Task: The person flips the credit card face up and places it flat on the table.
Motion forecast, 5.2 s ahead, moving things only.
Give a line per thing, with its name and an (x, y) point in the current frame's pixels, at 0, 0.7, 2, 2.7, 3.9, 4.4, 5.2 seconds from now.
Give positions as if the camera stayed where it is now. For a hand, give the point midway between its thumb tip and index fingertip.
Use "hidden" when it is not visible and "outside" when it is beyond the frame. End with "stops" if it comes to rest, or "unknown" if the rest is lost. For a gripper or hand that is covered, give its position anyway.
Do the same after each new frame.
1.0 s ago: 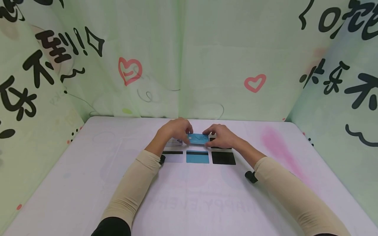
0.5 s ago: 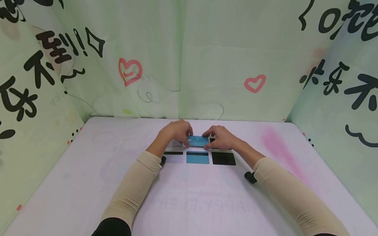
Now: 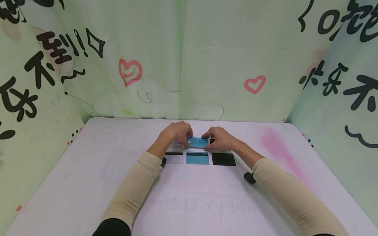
black credit card: (213, 141) (213, 141) (213, 141) (213, 141) (222, 144) stops
left hand: (195, 143) (195, 143) (195, 142) (203, 140) (220, 141) stops
right hand: (208, 143) (208, 142) (208, 142) (215, 140) (232, 142) stops

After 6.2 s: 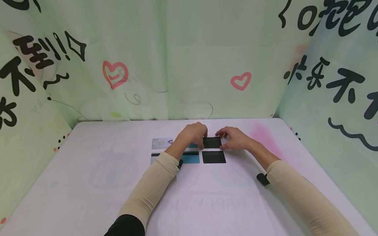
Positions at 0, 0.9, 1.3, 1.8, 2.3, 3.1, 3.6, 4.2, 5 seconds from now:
black credit card: (212, 142) (212, 140) (213, 139) (214, 137) (216, 137) (220, 136) stops
right hand: (223, 141) (222, 139) (223, 138) (225, 136) (225, 134) (227, 131) (228, 129) (226, 129) (222, 134)

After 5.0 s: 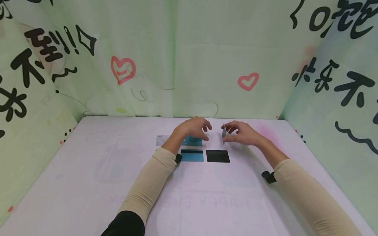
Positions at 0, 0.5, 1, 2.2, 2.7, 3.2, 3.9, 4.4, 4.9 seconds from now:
black credit card: (224, 134) (223, 135) (223, 135) (218, 135) (217, 137) (218, 138) (218, 138) stops

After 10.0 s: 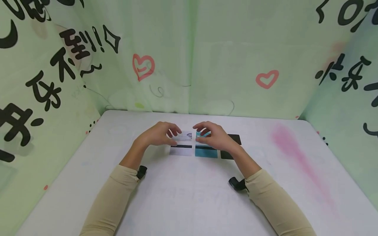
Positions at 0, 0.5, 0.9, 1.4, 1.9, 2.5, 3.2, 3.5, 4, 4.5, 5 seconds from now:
left hand: (184, 138) (184, 143) (183, 144) (183, 145) (183, 148) (183, 149) (182, 150) (182, 149) (182, 148) (182, 146) (183, 143)
right hand: (200, 134) (197, 142) (195, 146) (192, 145) (194, 148) (195, 150) (195, 151) (194, 151) (194, 150) (194, 149) (196, 144)

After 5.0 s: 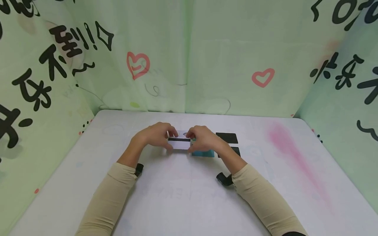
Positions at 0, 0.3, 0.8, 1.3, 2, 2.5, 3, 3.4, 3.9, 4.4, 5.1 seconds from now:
white credit card with black stripe: (180, 144) (179, 143) (180, 141) (182, 141) (183, 142) (184, 143) stops
right hand: (192, 144) (193, 142) (192, 139) (192, 138) (192, 136) (191, 136) (193, 135) (194, 136) (193, 137) (192, 141) (191, 145)

